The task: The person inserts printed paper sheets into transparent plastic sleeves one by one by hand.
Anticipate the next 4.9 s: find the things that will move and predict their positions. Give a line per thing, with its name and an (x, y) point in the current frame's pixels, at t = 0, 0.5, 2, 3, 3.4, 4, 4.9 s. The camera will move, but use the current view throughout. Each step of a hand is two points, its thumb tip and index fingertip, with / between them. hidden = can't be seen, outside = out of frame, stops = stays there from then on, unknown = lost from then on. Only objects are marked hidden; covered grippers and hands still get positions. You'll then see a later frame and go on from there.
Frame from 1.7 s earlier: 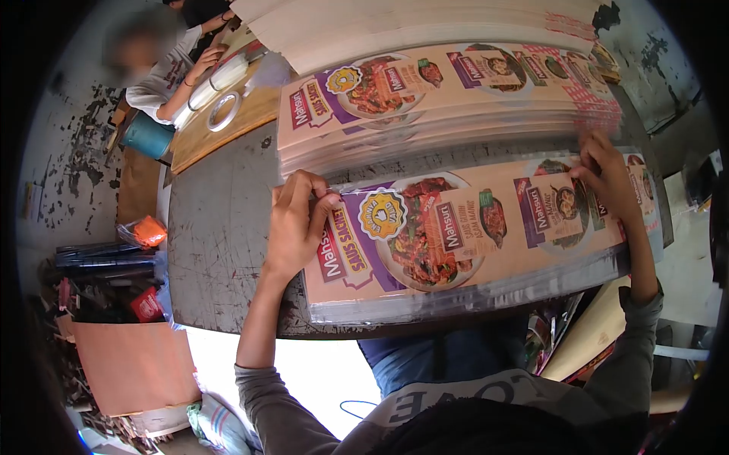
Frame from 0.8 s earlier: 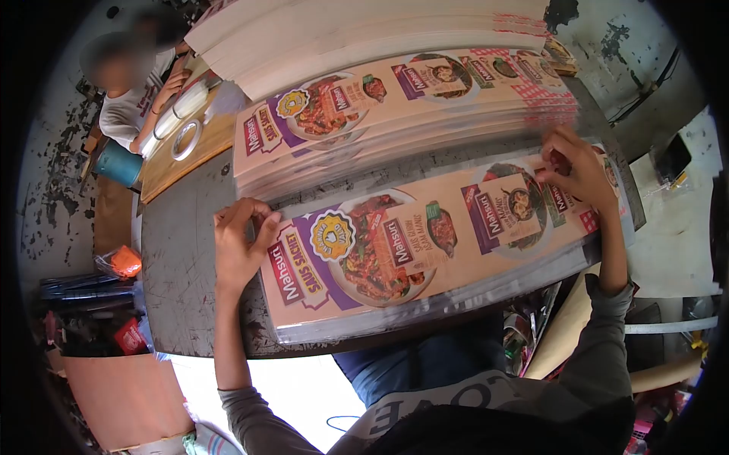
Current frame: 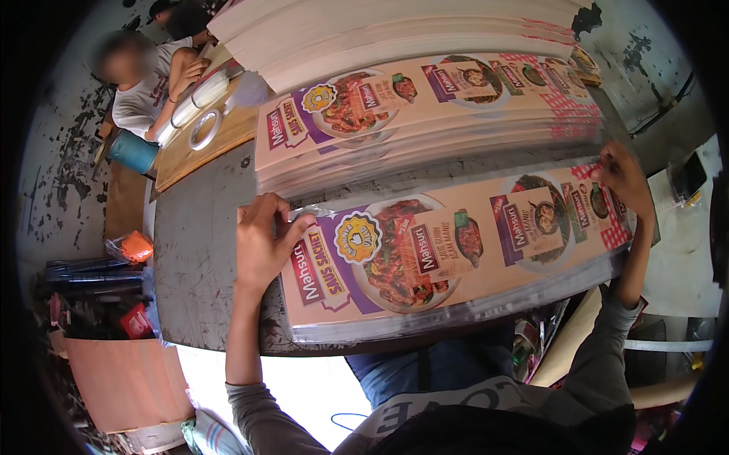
left hand: (311, 220)/(283, 220) (311, 219)/(282, 221) (305, 215)/(280, 219) (282, 220)/(285, 188) (280, 240)/(296, 210) (265, 260)/(293, 211) (269, 229)/(304, 199)
right hand: (595, 173)/(606, 164) (594, 173)/(607, 164) (613, 145)/(620, 154) (625, 139)/(631, 142) (628, 138)/(633, 139) (622, 141)/(624, 142) (340, 390)/(331, 357)

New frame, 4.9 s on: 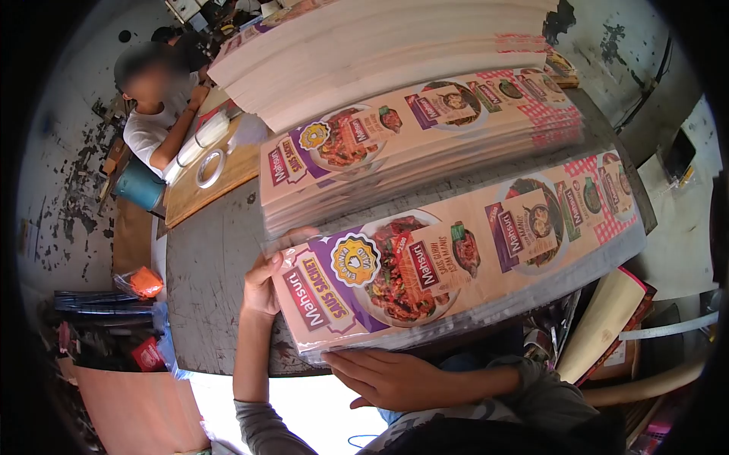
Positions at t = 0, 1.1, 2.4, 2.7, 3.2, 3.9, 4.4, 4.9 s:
printed sheet in clear sleeve: (454, 254) (456, 238) (401, 127) (399, 127) (393, 130) (394, 128) (387, 111) (399, 130)
stack of sleeved printed sheets: (408, 135) (408, 135) (408, 135) (404, 140) (397, 139) (400, 142) (389, 104) (397, 111)
left hand: (279, 257)/(308, 229) (274, 232)/(303, 237) (230, 160)/(231, 165) (243, 174)/(262, 193) (255, 178)/(264, 174) (257, 173)/(264, 170) (230, 163)/(234, 156) (233, 179)/(232, 157)
right hand: (353, 403)/(343, 372) (492, 297)/(513, 245) (598, 87)/(595, 92) (537, 71)/(538, 79) (529, 58)/(536, 68) (543, 59)/(543, 66) (573, 44)/(562, 55) (593, 50)/(566, 44)

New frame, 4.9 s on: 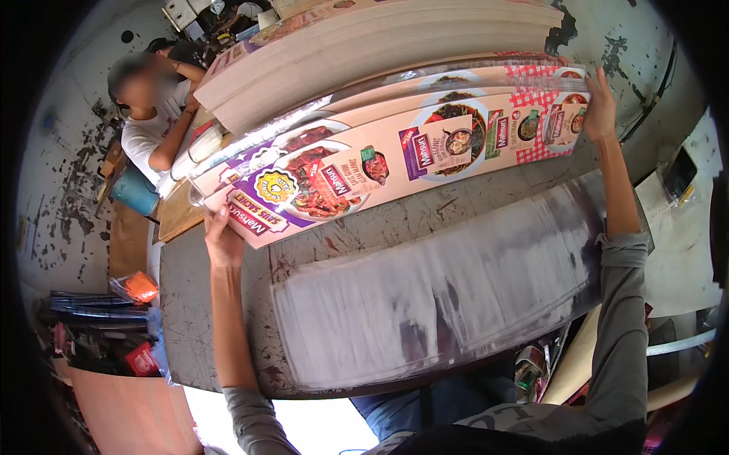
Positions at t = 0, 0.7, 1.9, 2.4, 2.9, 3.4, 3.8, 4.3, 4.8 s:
printed sheet in clear sleeve: (390, 160) (392, 173) (407, 162) (410, 169) (409, 171) (412, 173) (411, 173) (411, 173) (404, 165)
stack of sleeved printed sheets: (387, 143) (387, 159) (400, 147) (405, 154) (405, 156) (407, 159) (408, 158) (408, 157) (401, 149)
left hand: (221, 206)/(222, 180) (195, 195)/(208, 176) (233, 213)/(227, 203) (198, 205)/(219, 174) (201, 192)/(222, 175) (205, 192)/(219, 165) (276, 217)/(241, 171) (281, 212)/(237, 172) (258, 215)/(252, 205)
right hand: (598, 70)/(570, 63) (589, 74)/(569, 69) (591, 89)/(582, 85) (589, 77)/(569, 68) (585, 75)/(575, 75) (585, 77)/(575, 72) (578, 68)/(569, 70) (584, 69)/(575, 71) (578, 77)/(562, 82)

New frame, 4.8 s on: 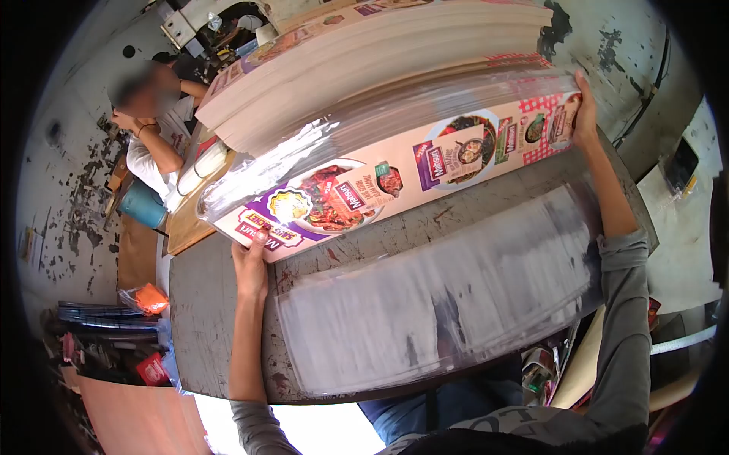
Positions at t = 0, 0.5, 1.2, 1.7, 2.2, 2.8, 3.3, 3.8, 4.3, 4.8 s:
printed sheet in clear sleeve: (402, 176) (394, 176) (390, 191) (392, 185) (392, 184) (383, 177) stops
stack of sleeved printed sheets: (398, 162) (390, 161) (385, 176) (386, 170) (387, 170) (379, 160) (379, 165) stops
left hand: (263, 229)/(257, 219) (242, 225)/(233, 204) (237, 227)/(228, 209) (244, 226)/(235, 206) (262, 237)/(254, 218) (252, 233)/(244, 216) (253, 235)/(249, 219) (254, 234)/(249, 218) (236, 224)/(231, 209) (229, 225)/(219, 212)
right hand: (573, 77)/(557, 82) (586, 72)/(572, 74) (586, 70)/(566, 80) (576, 99)/(565, 97) (561, 137)/(552, 115) (556, 131)/(554, 97) (558, 134)/(550, 106) (558, 134)/(549, 105) (561, 114)/(556, 99) (561, 113)/(556, 103)

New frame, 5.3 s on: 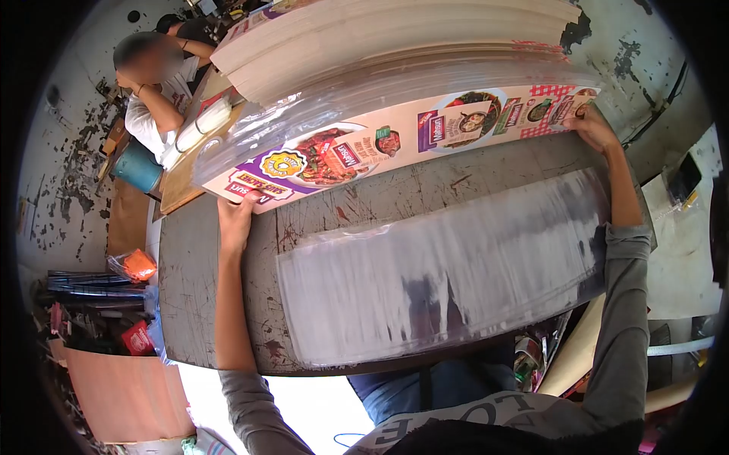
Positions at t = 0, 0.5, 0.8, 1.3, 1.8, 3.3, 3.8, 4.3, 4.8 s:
stack of sleeved printed sheets: (396, 125) (398, 123) (398, 121) (417, 149) stops
printed paper sheet: outside outside outside outside outside outside outside outside (433, 33)
left hand: (254, 190)/(241, 179) (254, 187)/(250, 178) (253, 185)/(250, 177) (261, 179)/(268, 193) (272, 164)/(279, 187) (416, 269)/(396, 217) (403, 255)/(386, 223) (397, 255)/(389, 227) (391, 254)/(385, 228)
right hand: (566, 119)/(561, 98) (564, 119)/(560, 106) (566, 122)/(562, 107) (573, 115)/(570, 121) (573, 117)/(569, 121) (493, 232)/(497, 193) outside outside (493, 72)/(484, 39)

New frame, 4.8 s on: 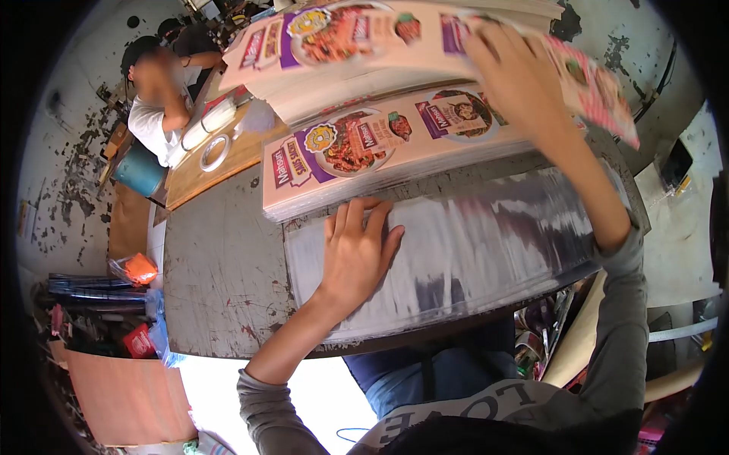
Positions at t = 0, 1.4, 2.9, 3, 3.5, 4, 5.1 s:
printed paper sheet: (427, 34) (388, 88) (451, 172) (451, 176) (451, 170) stops
clear plastic sleeve: (450, 257) (461, 256) (450, 274) (450, 277) (448, 273) (449, 273) (443, 270)
left hand: (395, 233)/(389, 208) (398, 244)/(394, 246) (273, 257)/(274, 242) (271, 254)/(273, 242) (277, 250)/(272, 219) (275, 246)/(272, 218) (271, 243)/(267, 209)
right hand: (480, 65)/(471, 37) (440, 74)/(430, 31) (500, 170)/(500, 129) (500, 173)/(499, 132) (489, 153)/(502, 130) (490, 153)/(501, 131) (493, 147)/(508, 128)

